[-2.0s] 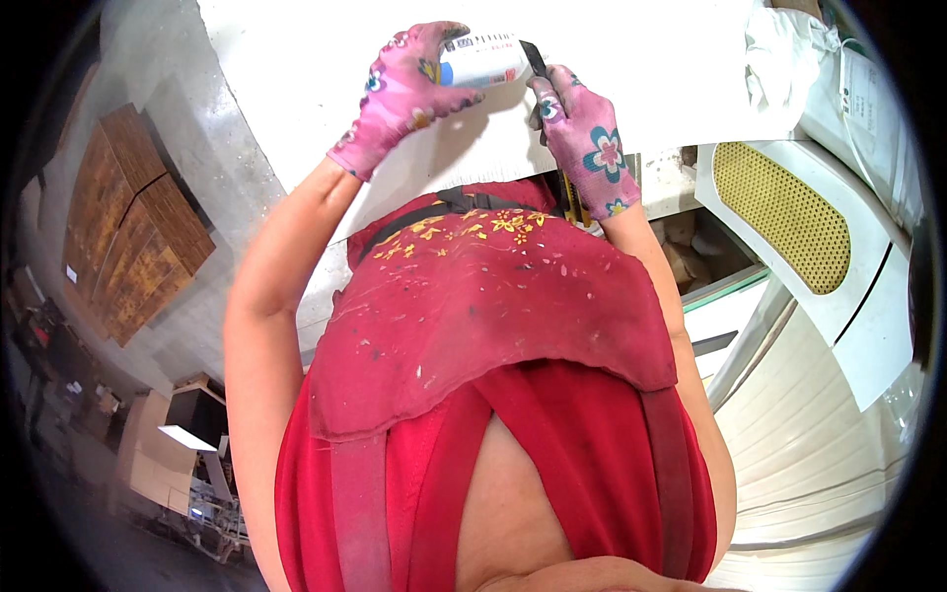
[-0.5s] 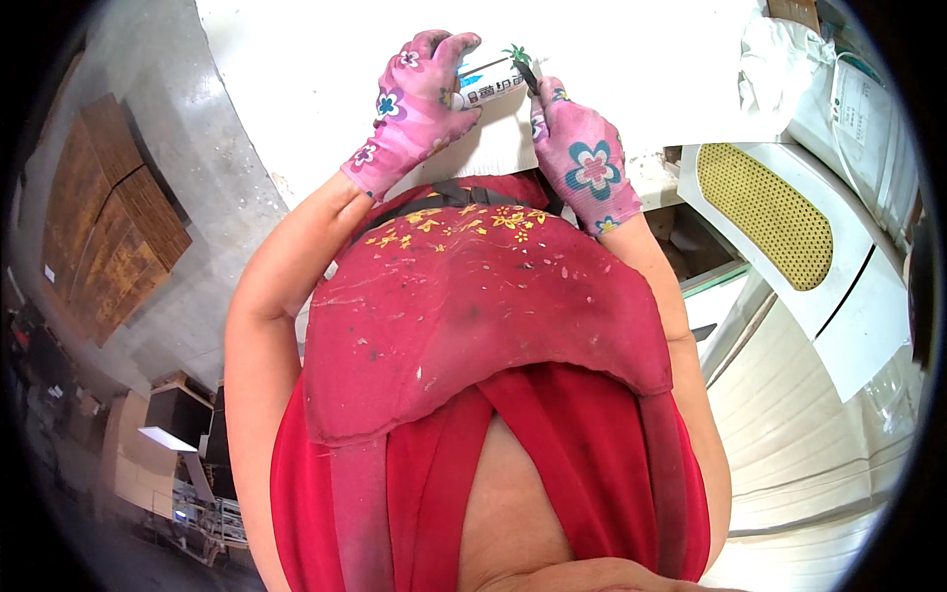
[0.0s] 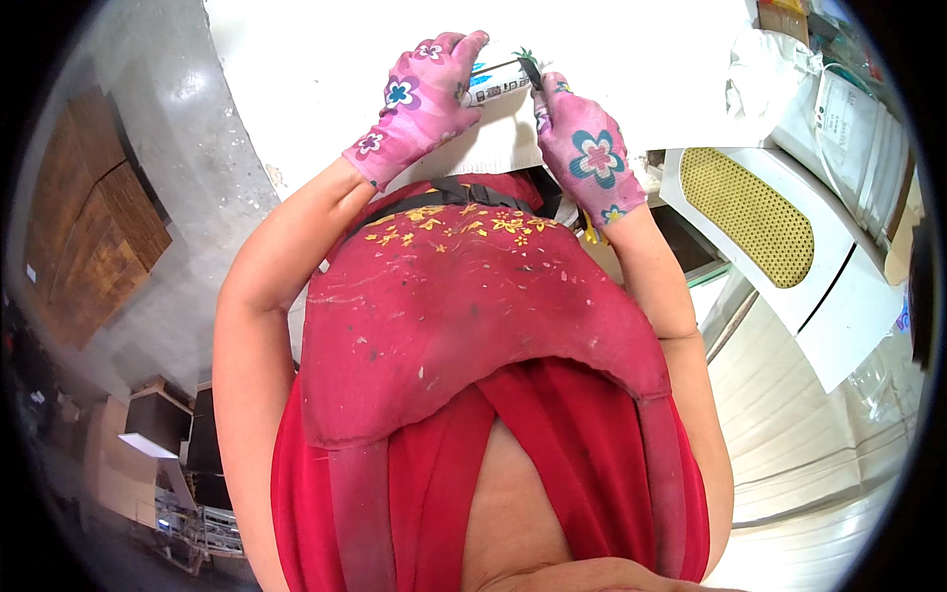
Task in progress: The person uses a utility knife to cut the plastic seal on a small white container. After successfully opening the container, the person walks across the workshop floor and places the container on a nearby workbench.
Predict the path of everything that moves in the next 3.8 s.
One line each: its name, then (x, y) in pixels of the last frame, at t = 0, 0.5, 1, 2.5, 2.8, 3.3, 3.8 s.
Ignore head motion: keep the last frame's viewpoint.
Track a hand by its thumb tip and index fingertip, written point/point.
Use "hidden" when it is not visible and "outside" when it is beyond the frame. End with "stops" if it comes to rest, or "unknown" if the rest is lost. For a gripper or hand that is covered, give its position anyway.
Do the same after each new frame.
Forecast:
small white bottle with palm tree label: (491, 81) (493, 80) (507, 85) (475, 53) (474, 57) (463, 32) (476, 43)
yellow and black utility knives: (543, 110) (547, 112) (551, 104) (513, 74) (513, 76) (513, 70) (514, 63)
left hand: (469, 108)/(486, 38) (473, 104)/(488, 37) (484, 106)/(495, 43) (467, 91)/(461, 37) (464, 91)/(462, 35) (462, 69)/(457, 9) (469, 82)/(461, 26)
right hand: (546, 107)/(548, 94) (548, 106)/(553, 97) (554, 114)/(559, 107) (498, 91)/(510, 85) (503, 84)/(510, 78) (484, 57)/(485, 43) (513, 83)/(520, 77)

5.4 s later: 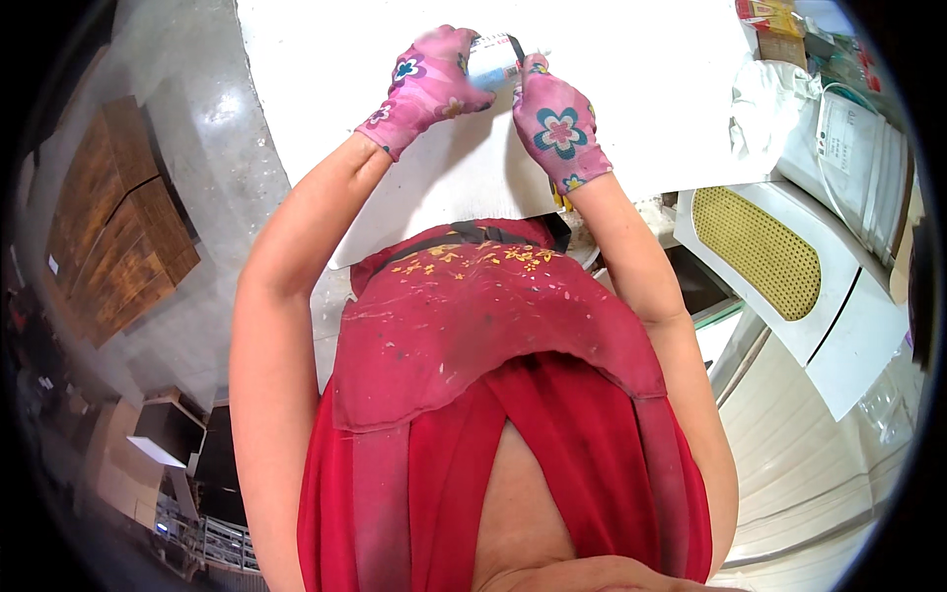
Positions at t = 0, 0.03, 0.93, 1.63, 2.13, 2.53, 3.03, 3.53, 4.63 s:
small white bottle with palm tree label: (490, 62) (490, 62) (453, 23) (469, 103) (486, 122) (463, 103) (458, 100) (461, 95) (468, 90)
yellow and black utility knives: (522, 65) (523, 65) (567, 185) (578, 165) (556, 141) (533, 168) (560, 171) (511, 123) (499, 103)
left hand: (482, 93)/(473, 39) (482, 93)/(473, 38) (426, 39)/(472, 2) (394, 74)/(512, 66) (456, 116)/(482, 86) (470, 127)/(466, 78) (469, 115)/(456, 66) (461, 126)/(452, 61) (461, 123)/(456, 65)
right hand: (524, 86)/(532, 76) (523, 85)/(532, 75) (581, 138)/(564, 136) (598, 114)/(576, 101) (562, 90)/(537, 78) (556, 139)/(532, 106) (565, 130)/(550, 114) (518, 140)/(519, 124) (500, 130)/(511, 115)

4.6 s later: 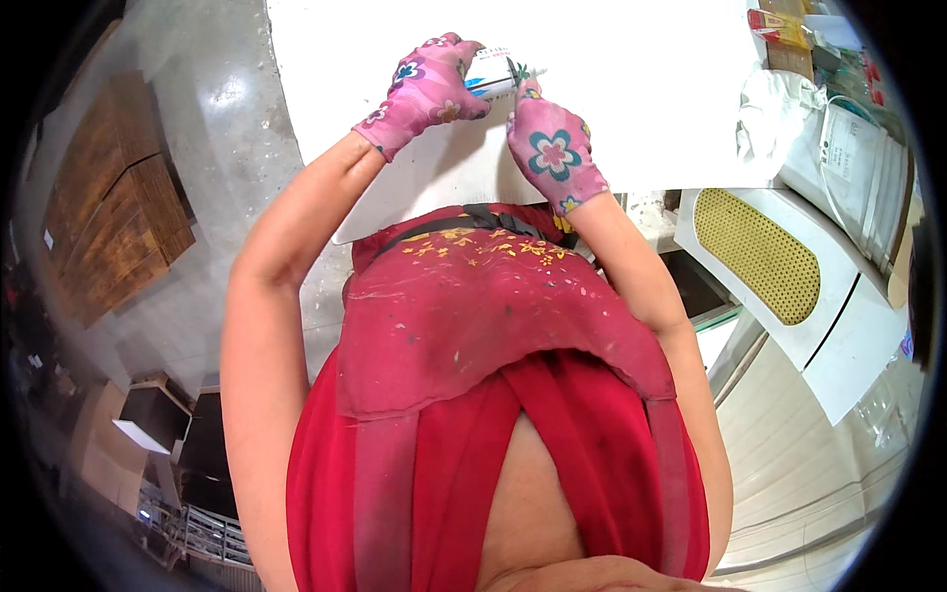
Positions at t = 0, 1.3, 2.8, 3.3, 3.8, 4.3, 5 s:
small white bottle with palm tree label: (487, 74) (492, 73) (501, 79) (502, 76) stops
yellow and black utility knives: (518, 86) (550, 197) (550, 203) (551, 208) (557, 217) (545, 116) (552, 110)
left hand: (478, 105)/(476, 49) (481, 102)/(483, 53) (496, 104)/(493, 55) (498, 107)/(490, 54) (500, 107)/(499, 56) stops
right hand: (517, 111)/(528, 99) (522, 115)/(534, 108) (523, 114)/(537, 110) (524, 121)/(538, 114) (531, 125)/(541, 120) (538, 131)/(549, 132) (551, 118)/(559, 114)

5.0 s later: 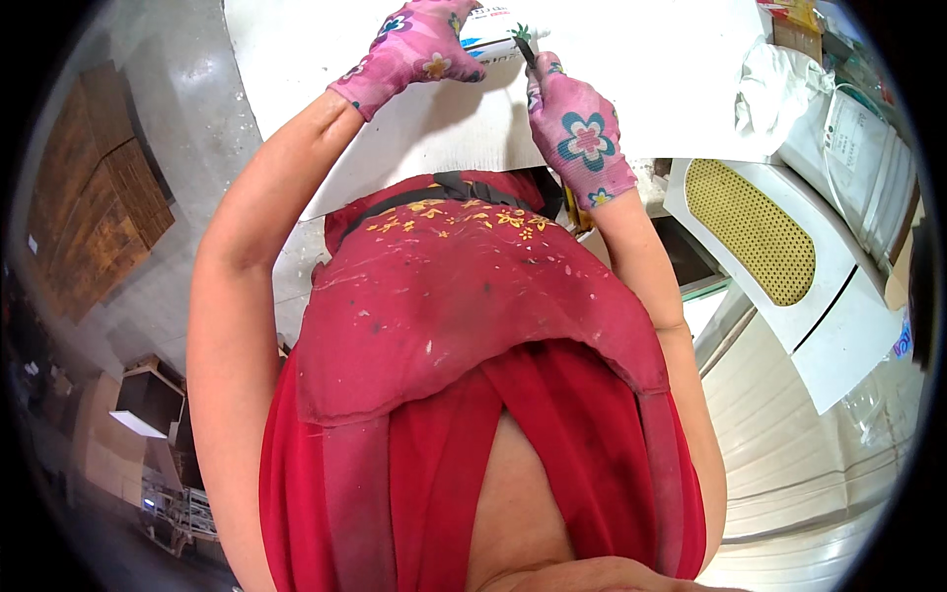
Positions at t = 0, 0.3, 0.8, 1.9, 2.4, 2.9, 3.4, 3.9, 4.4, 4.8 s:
small white bottle with palm tree label: (487, 34) (493, 32) (496, 32) (513, 33) (512, 28) (513, 36) (514, 34) (514, 34) (511, 28) (517, 34)
yellow and black utility knives: (534, 71) (540, 61) (582, 190) (616, 136) (597, 147) (620, 139) (576, 164) (589, 165) (591, 171) (614, 152)
left hand: (479, 70)/(476, 13) (483, 67)/(476, 11) (487, 67)/(478, 12) (487, 56)/(481, 23) stops
right hand: (533, 81)/(542, 75) (538, 70)/(547, 62) (536, 75)/(544, 67) (547, 65)/(552, 76) (540, 58)/(544, 72) (547, 71)/(552, 73) (543, 64)/(548, 63) (554, 50)/(559, 46) (548, 55)/(555, 52) (546, 53)/(547, 57)

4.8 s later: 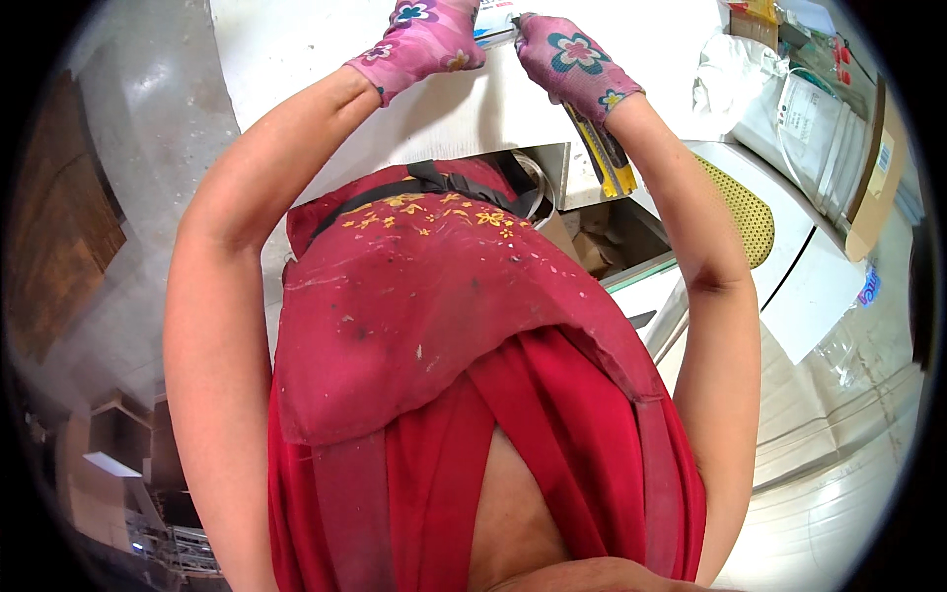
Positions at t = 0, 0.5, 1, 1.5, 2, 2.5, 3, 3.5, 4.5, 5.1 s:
small white bottle with palm tree label: (493, 22) (495, 22) (506, 30) (496, 21) (496, 15) (495, 10) (500, 18) (504, 23) (512, 32) (512, 31)
yellow and black utility knives: (589, 133) (589, 125) (609, 124) (604, 118) (598, 111) (585, 98) (576, 105) (580, 109) (591, 121) (590, 135)
left hand: (469, 44)/(465, 9) (470, 45)/(463, 10) (477, 45)/(476, 12) (472, 47)/(465, 11) (465, 35)/outside (468, 29)/outside (477, 36)/(471, 7) (481, 39)/(476, 13) stops
right hand: (525, 40)/(523, 44) (521, 40)/(524, 49) (533, 59)/(534, 67) (543, 54)/(533, 58) (537, 52)/(541, 58) (529, 31)/(534, 43) (526, 37)/(532, 50) (528, 57)/(535, 59) (542, 61)/(544, 71) (539, 74)/(544, 80)

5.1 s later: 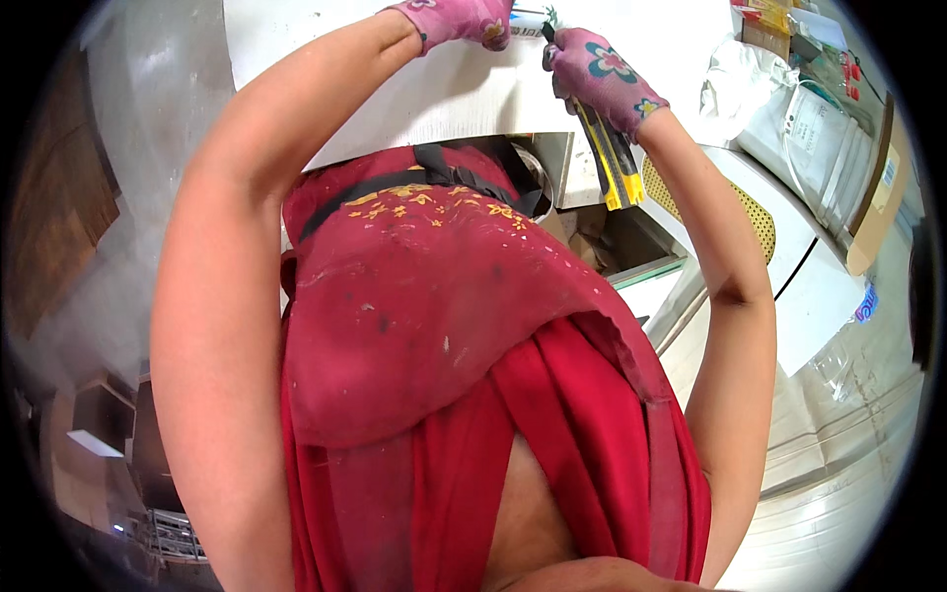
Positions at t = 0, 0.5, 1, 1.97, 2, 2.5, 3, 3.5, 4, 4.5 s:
small white bottle with palm tree label: (525, 21) (525, 20) (518, 4) (547, 8) stops
yellow and black utility knives: (599, 129) (580, 124) (575, 116) (633, 97) (632, 99) (613, 108) (599, 112) (587, 110) (578, 124) (577, 120)
left hand: (493, 36)/(491, 5) (494, 38)/(492, 8) (493, 17)/outside (508, 11)/outside (510, 11)/outside (510, 15)/outside (505, 20)/outside (506, 22)/outside (506, 24)/outside (512, 21)/outside
right hand: (551, 64)/(555, 71) (536, 51)/(543, 59) (553, 42)/(534, 45) (588, 35)/(581, 49) (591, 38)/(583, 51) (578, 43)/(569, 52) (570, 44)/(560, 58) (565, 44)/(552, 54) (555, 49)/(546, 63) (548, 41)/(541, 53)

